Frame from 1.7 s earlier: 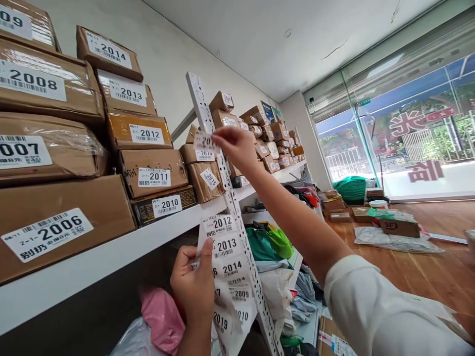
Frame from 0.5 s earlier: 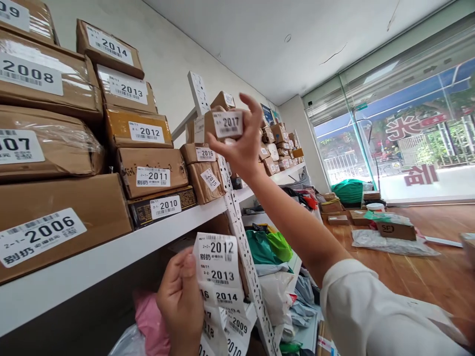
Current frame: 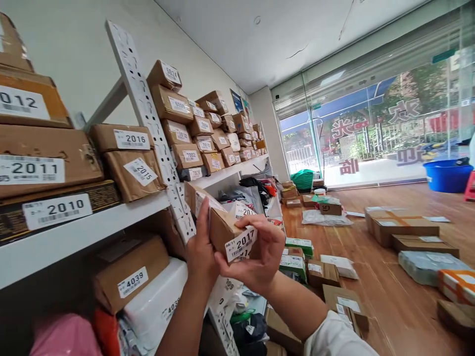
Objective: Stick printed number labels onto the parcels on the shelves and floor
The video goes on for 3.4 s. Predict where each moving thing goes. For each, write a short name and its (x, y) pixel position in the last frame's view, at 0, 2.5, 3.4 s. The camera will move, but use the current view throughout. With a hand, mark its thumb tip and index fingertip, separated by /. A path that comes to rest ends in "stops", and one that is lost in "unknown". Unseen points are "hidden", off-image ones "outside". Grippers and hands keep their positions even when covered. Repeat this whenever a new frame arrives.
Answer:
long strip of printed number labels: (226, 287) (303, 280) (310, 287)
triangular cardboard parcel: (220, 223) (278, 238) (285, 238)
number label 2017: (242, 244) (287, 245) (296, 250)
number label 2012: (243, 210) (296, 235) (310, 238)
left hand: (222, 231)/(200, 203) (283, 244)/(265, 232) (288, 247)/(269, 234)
right hand: (219, 255)/(257, 223) (293, 245)/(295, 242) (305, 254)/(299, 243)

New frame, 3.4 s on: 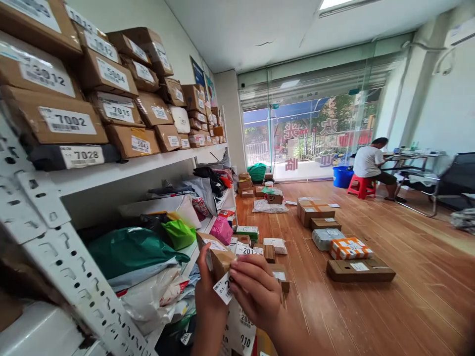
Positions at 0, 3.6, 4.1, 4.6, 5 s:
long strip of printed number labels: (242, 321) hidden hidden outside outside
triangular cardboard parcel: (218, 261) hidden outside stops
number label 2012: (250, 251) hidden hidden (180, 290) outside

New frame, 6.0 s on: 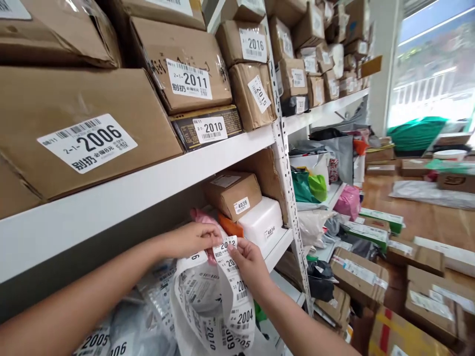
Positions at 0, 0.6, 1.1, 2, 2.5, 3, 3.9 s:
long strip of printed number labels: (215, 311) (212, 304) (271, 296) (252, 253) (253, 255) (252, 259) (258, 284)
number label 2013: (232, 264) (247, 280) (260, 294) (234, 251) (234, 248) (235, 245) (238, 245)
number label 2014: (239, 287) hidden hidden (252, 251) (251, 247) (250, 245) (264, 268)
pink plastic mailer: (204, 220) (206, 221) (237, 252) (231, 231) stops
orange plastic mailer: (229, 225) (229, 225) (247, 243) (233, 227) (233, 227) (233, 227) (243, 242)
left hand: (225, 237)/(224, 245) (215, 242)/(207, 247) (232, 233)/(251, 231) (236, 230)/(227, 242) unknown
right hand: (229, 243)/(225, 248) (223, 254)/(224, 267) (272, 294)/(264, 286) (257, 230)/(248, 243) (256, 226)/(251, 245) (252, 229)/(248, 245) (274, 270)/(274, 275)

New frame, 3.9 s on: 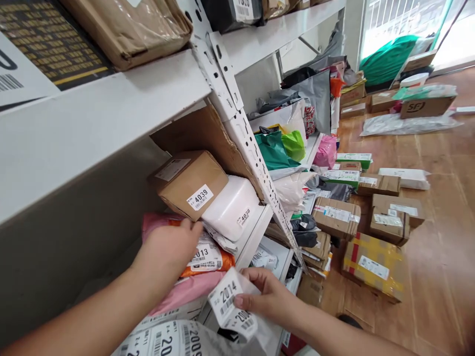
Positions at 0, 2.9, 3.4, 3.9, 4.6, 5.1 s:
long strip of printed number labels: (215, 331) (208, 295) (206, 294) (207, 300) (208, 308) (206, 315)
number label 2014: (226, 296) (242, 253) (235, 259) (277, 212) (219, 246) (224, 249)
orange plastic mailer: (204, 253) (190, 234) stops
left hand: (192, 244)/(196, 232) (215, 265)/(213, 261) unknown
right hand: (236, 302)/(242, 295) (251, 251)/(251, 253) (247, 258)/(244, 256) (272, 220)/(272, 221) (227, 243)/(227, 246) (227, 253)/(226, 240)

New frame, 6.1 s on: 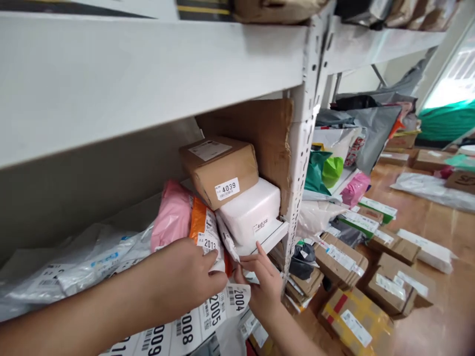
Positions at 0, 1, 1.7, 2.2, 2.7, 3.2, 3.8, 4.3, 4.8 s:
long strip of printed number labels: (193, 324) (173, 347) outside outside (228, 351) outside outside (349, 355) outside
orange plastic mailer: (203, 227) (198, 237) (201, 240) (207, 232) stops
thin white mailer with shipping label: (226, 237) (228, 242) (232, 243) (225, 248) (227, 242) (222, 229) (224, 233) stops
left hand: (197, 279)/(204, 288) (167, 309)/(168, 317) (146, 326)/(153, 334) (139, 325)/(167, 320) outside outside outside outside (299, 312)/(295, 302)
right hand: (241, 268)/(242, 273) (231, 267)/(234, 266) (231, 272)/(237, 268) (228, 287)/(221, 284) (248, 274)/(241, 260) (228, 281)/(226, 252) outside (379, 281)/(369, 279) (416, 328)/(404, 317)

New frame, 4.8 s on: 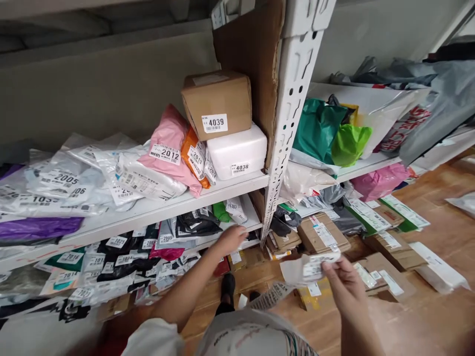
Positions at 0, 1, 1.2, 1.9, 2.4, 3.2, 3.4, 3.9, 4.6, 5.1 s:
long strip of printed number labels: (297, 275) (247, 273) (240, 275) (225, 279) (220, 279) (219, 278) (218, 279) (213, 278) (203, 277) (200, 275)
left hand: (248, 235)/(250, 231) (234, 269)/(232, 273) (222, 258)/(221, 253) (212, 246)/(216, 244) (211, 251)/(218, 245) (209, 255)/(211, 248) (211, 253)/(212, 247) (191, 248)/(193, 245) (193, 258)/(194, 251) (190, 255)/(193, 254)
right hand: (321, 265)/(321, 259) (248, 267)/(246, 270) unknown

